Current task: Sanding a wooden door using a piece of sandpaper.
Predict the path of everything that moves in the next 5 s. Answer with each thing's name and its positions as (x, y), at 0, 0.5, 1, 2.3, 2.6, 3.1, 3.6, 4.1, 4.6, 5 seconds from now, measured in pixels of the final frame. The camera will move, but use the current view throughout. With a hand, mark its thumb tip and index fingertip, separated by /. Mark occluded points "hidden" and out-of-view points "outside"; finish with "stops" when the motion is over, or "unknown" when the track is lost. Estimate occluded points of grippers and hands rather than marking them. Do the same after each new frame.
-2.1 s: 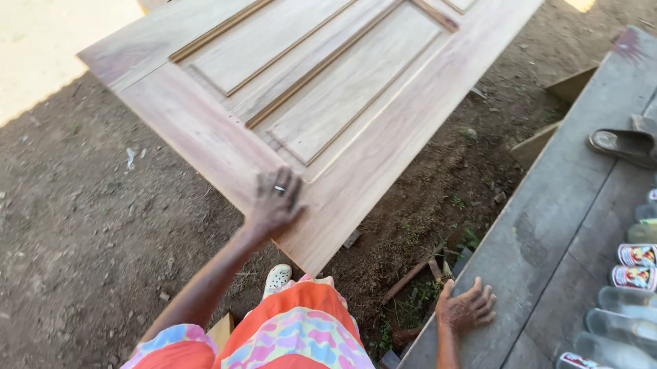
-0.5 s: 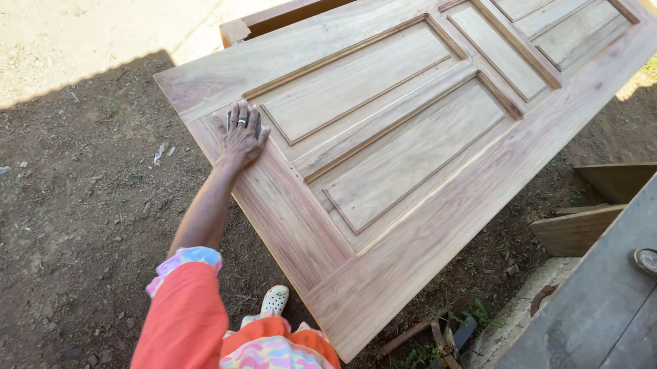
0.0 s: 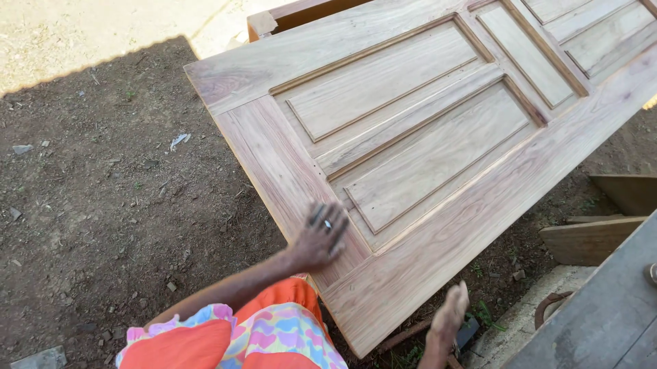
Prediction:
dark sandpaper piece: (325, 222) (271, 164) (229, 89) (232, 82) (297, 167) (314, 190) (279, 136) (330, 248) (265, 114) (322, 215)
left hand: (345, 245)/(344, 212) (292, 181)/(294, 153) (255, 98)/(239, 72) (254, 90)/(244, 69) (317, 185)/(316, 157) (331, 212)/(339, 187) (300, 148)/(294, 120) (338, 269)/(352, 245) (285, 130)/(281, 105) (334, 236)/(344, 209)
right hand: (460, 287)/(465, 284) (424, 251)/(461, 260) (425, 252)/(459, 258) (434, 251)/(465, 256) (432, 250)/(464, 256) (430, 248)/(462, 252) (433, 249)/(463, 254) (434, 253)/(465, 257) (435, 252)/(464, 254) (439, 256)/(466, 256)

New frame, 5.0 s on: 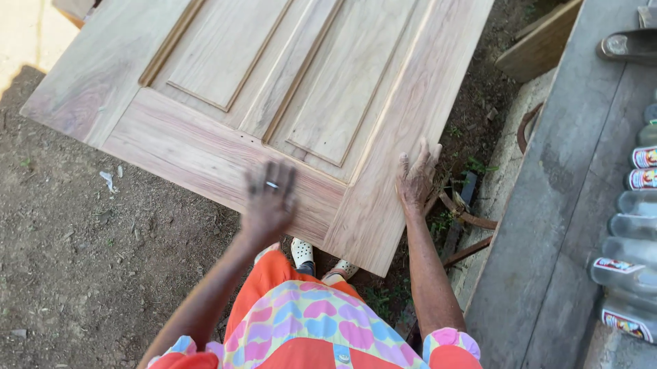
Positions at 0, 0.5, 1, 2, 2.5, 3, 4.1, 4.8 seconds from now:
dark sandpaper piece: (272, 181) (329, 219) (209, 174) (153, 146) (247, 198) (110, 133) (226, 186) (167, 156)
left hand: (296, 194)/(290, 163) (347, 240)/(353, 211) (237, 181)/(223, 153) (170, 148)/(136, 136) (266, 193)/(223, 187) (131, 126)/(89, 137) (241, 177)/(197, 183) (187, 152)/(136, 154)

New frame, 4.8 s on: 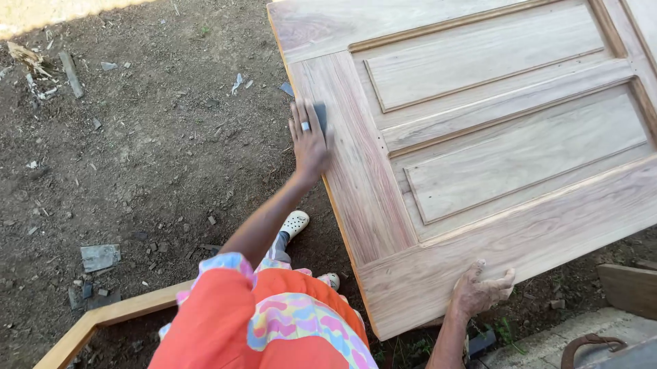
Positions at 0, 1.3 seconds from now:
dark sandpaper piece: (317, 120) (291, 31)
left hand: (331, 129)/(302, 103) (304, 35)/(278, 15)

